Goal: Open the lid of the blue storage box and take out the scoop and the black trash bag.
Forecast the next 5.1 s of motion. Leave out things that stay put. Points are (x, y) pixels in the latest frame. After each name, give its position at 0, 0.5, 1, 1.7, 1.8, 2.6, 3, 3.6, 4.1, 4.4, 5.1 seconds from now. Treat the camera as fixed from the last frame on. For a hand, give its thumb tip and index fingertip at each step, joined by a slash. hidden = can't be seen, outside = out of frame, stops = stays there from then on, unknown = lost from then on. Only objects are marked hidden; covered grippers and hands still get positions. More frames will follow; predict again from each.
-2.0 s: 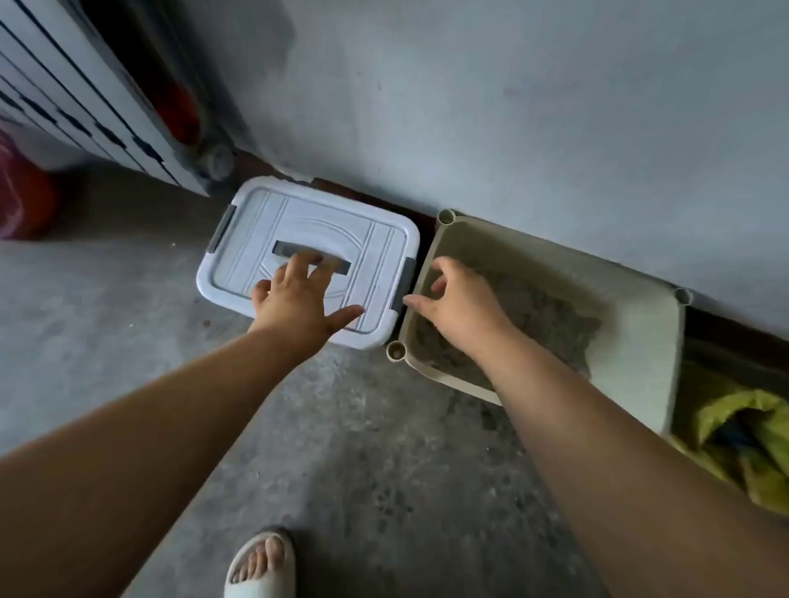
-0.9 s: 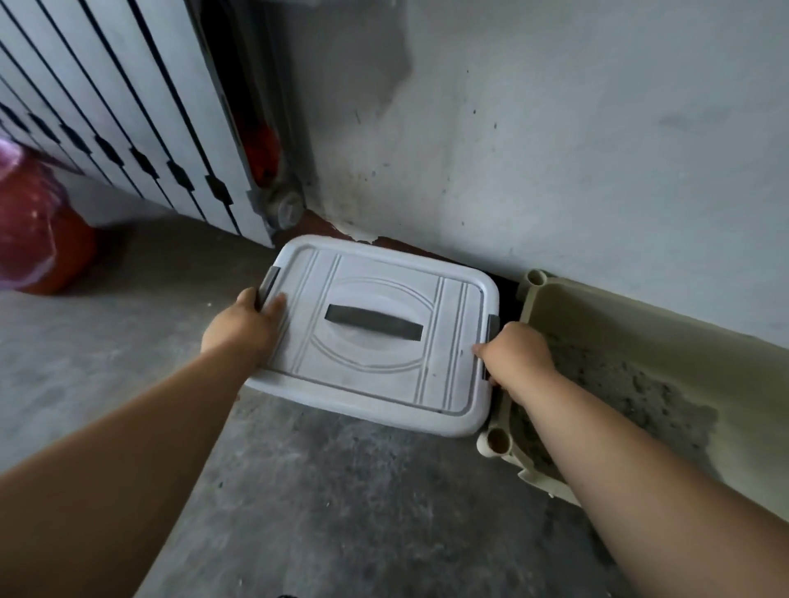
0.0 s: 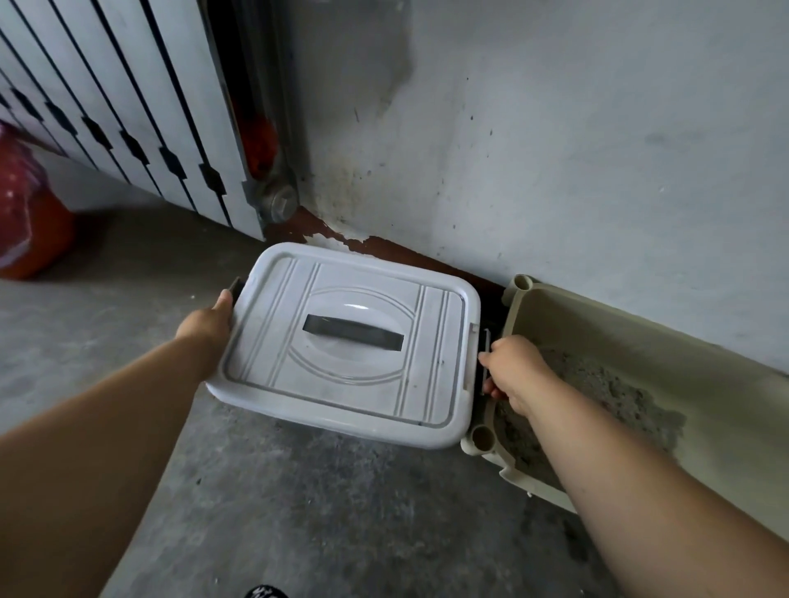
white plastic lid with gray handle: (351, 340) (355, 339) (377, 342) (372, 340) (372, 342) (377, 275) (400, 250) (417, 260) (426, 257) (424, 259) (477, 273)
blue storage box: hidden hidden hidden hidden hidden (356, 362) (356, 362) (356, 362) (367, 352) (367, 352) (377, 346)
left hand: (229, 289)/(230, 322) (257, 282)/(246, 277) (263, 283)/(256, 287) (263, 289)/(262, 296) (272, 293)/(272, 292) (295, 239)/(285, 232) (293, 217)/(300, 228) (378, 369)/(378, 365) (358, 414)/(376, 415) (364, 417)/(380, 416) (359, 409)/(381, 413)
right hand: (485, 358)/(485, 368) (491, 377)/(486, 396) (507, 374)/(516, 384) (396, 334)/(396, 320) (401, 328)/(396, 317) (390, 257)/(400, 262) (456, 255)/(439, 249) (451, 274)/(432, 237) (465, 259)/(458, 253) (466, 273)/(453, 244) (409, 405)/(413, 403)

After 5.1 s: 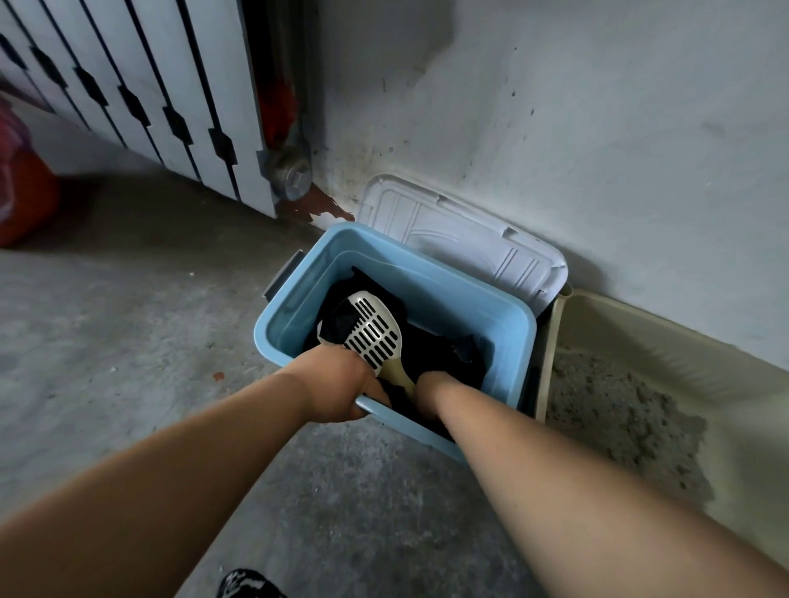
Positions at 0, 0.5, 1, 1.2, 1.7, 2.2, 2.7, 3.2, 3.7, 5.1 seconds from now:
blue storage box: (397, 335) (375, 324) stops
cream slotted litter scoop: (386, 351) (412, 312) (481, 273) (485, 283) (473, 278) (552, 190) (723, 142) (758, 138) outside outside
black trash bag: (422, 351) (422, 351) (415, 365) (418, 362) (413, 365) (453, 344) (495, 308) (494, 279) (727, 445) outside
left hand: (377, 400)/(398, 405) (380, 434)/(397, 399) (379, 354)/(356, 282) (371, 365)/(357, 298) (389, 286)/(381, 287) (473, 220)/(483, 226) (439, 263)/(418, 257) (462, 237)/(460, 241) (697, 359)/(639, 335) outside/(775, 432)
right hand: (422, 396)/(424, 393) (484, 343)/(475, 340) (490, 351)/(503, 342) (492, 363)/(507, 353) (474, 356)/(484, 346) (464, 283)/(479, 283) (575, 257)/(591, 256) (581, 255)/(606, 195) (672, 315)/(673, 327) (783, 425)/outside

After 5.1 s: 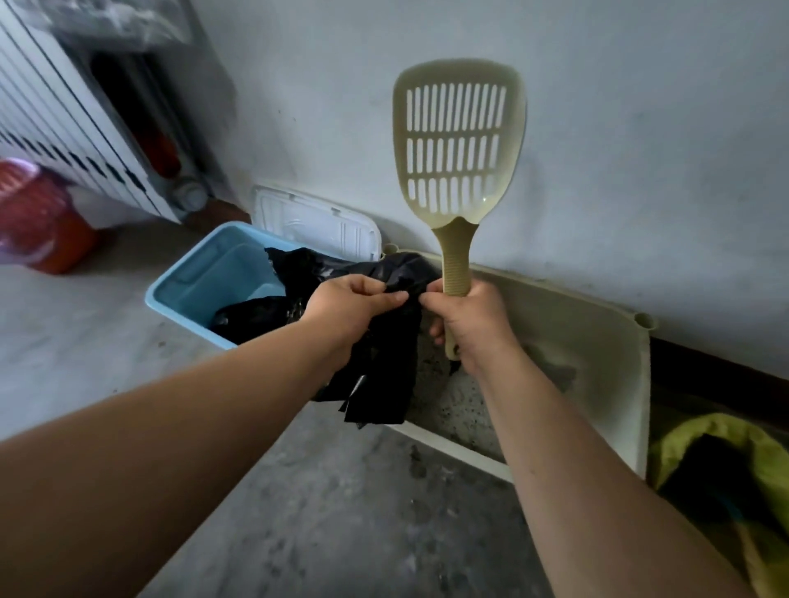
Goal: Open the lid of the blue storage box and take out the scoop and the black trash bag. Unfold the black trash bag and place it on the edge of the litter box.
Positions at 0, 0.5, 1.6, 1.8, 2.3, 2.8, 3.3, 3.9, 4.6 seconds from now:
cream slotted litter scoop: (456, 210) (450, 226) (435, 248) (386, 262) (557, 302) (475, 278) (452, 306) (471, 426) (463, 432)
black trash bag: (370, 339) (325, 337) (306, 358) (294, 380) (306, 385) (335, 450) (348, 503) (377, 564) (345, 553)
left hand: (411, 295)/(390, 295) (414, 340)/(404, 329) (289, 354)/(307, 336) (275, 327)/(284, 343) (203, 350)/(218, 336) (231, 467)/(249, 421) (302, 453)/(300, 452) (332, 596)/(345, 466) (273, 503)/(267, 506)
right hand: (420, 296)/(426, 290) (401, 314)/(407, 320) (362, 324)/(366, 333) (358, 374)/(385, 364) (469, 355)/(458, 354) (426, 369)/(463, 364) (451, 372)/(468, 370) (487, 468)/(494, 436) outside/(489, 593)

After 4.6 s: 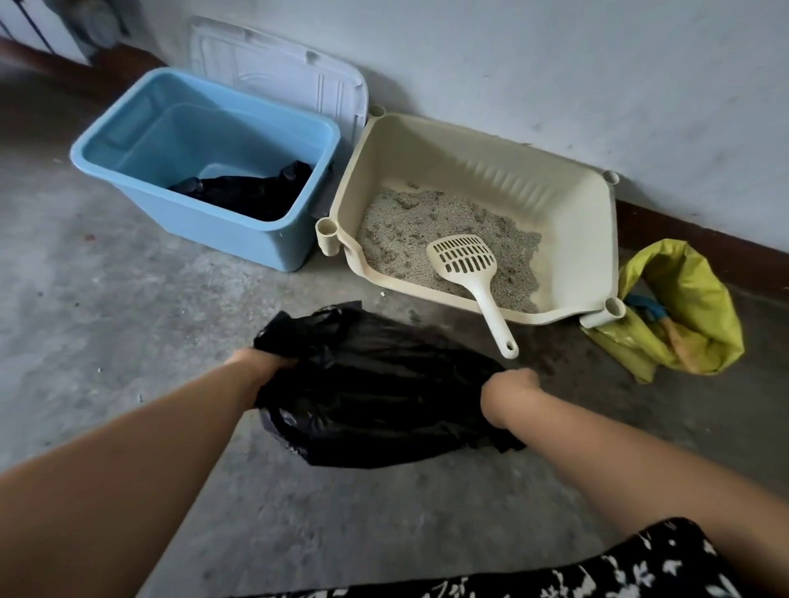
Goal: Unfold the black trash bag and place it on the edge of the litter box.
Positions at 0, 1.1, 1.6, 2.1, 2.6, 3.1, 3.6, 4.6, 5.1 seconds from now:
black trash bag: (380, 392) (365, 440) (353, 438) (365, 396) (342, 364) (346, 357) (370, 394) (411, 406) (407, 412)
left hand: (304, 361)/(293, 369) (309, 386)/(330, 350) (299, 370)/(291, 347) (266, 333)/(269, 335) (209, 330)/(232, 328) (171, 365)/(205, 341) (267, 424)/(254, 354) (361, 445)/(379, 365) (400, 377)/(395, 376)
right hand: (502, 401)/(497, 400) (417, 419)/(408, 328) (414, 409)/(409, 393) (445, 373)/(435, 362) (478, 354)/(462, 343) (475, 337)/(479, 314) (452, 420)/(450, 370) (447, 403)/(444, 351) (456, 391)/(437, 387)

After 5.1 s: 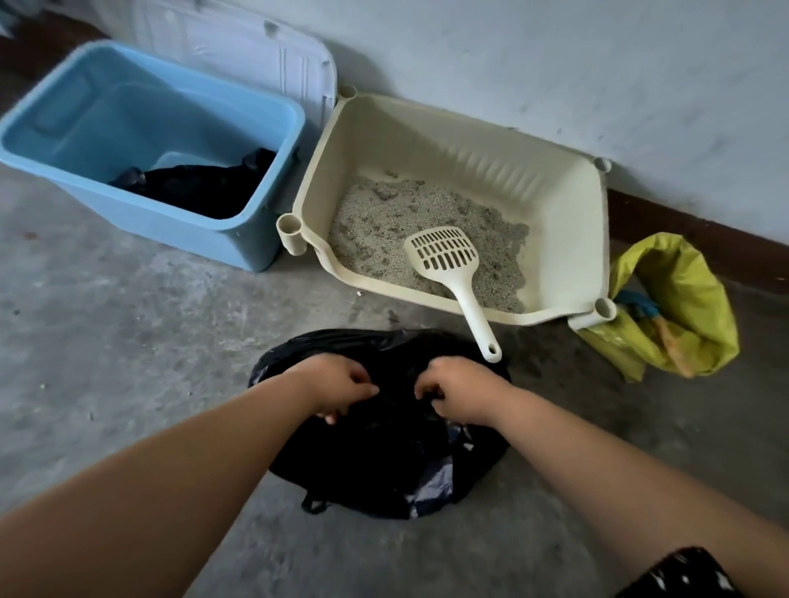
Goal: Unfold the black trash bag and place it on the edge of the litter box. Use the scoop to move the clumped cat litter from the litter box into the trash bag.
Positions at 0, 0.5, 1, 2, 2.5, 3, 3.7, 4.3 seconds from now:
cream slotted litter scoop: (455, 276) (468, 262) (470, 246) (419, 248) (444, 233) (452, 238) (459, 252) (420, 334)
black trash bag: (382, 425) (397, 424) (399, 419) (403, 412) stops
left hand: (375, 389)/(370, 386) (341, 366)/(374, 340) (350, 350)/(370, 302) (356, 357)/(372, 313) (352, 362)/(368, 324) (351, 370)/(361, 312) (306, 345)/(312, 327) (286, 323)/(288, 320)
right hand: (435, 401)/(415, 397) (492, 303)/(492, 265) (491, 289)/(495, 285) (432, 262)/(439, 275) (452, 263)/(451, 277) (461, 263)/(459, 276) (472, 275)/(475, 292) (457, 357)/(463, 351)

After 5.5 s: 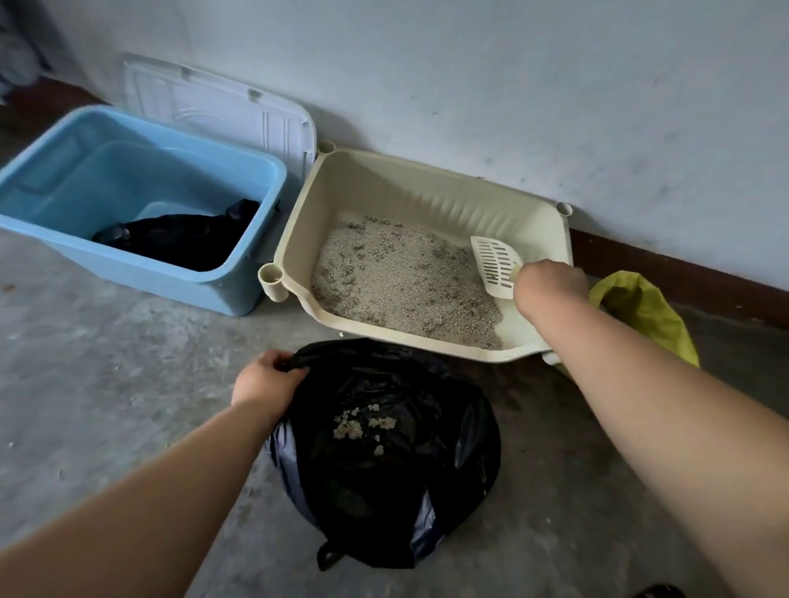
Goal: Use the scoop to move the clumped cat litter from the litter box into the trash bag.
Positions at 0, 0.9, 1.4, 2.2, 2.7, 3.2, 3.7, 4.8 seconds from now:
cream slotted litter scoop: (503, 274) (487, 316) (426, 296) (427, 296) (430, 294) (441, 291) (431, 326) (434, 321)
left hand: (307, 366)/(297, 359) (330, 370)/(314, 356) (325, 369)/(311, 353) (331, 374)/(303, 345) (332, 386)/(309, 349) (332, 383)/(316, 332) (324, 410)/(323, 359) (322, 385)/(318, 340)
right hand: (538, 290)/(534, 282) (511, 335)/(529, 330) (425, 319)/(443, 331) (428, 323)/(437, 333) (434, 317)/(441, 324) (448, 314)/(456, 314) (449, 355)/(455, 348) (469, 350)/(466, 331)

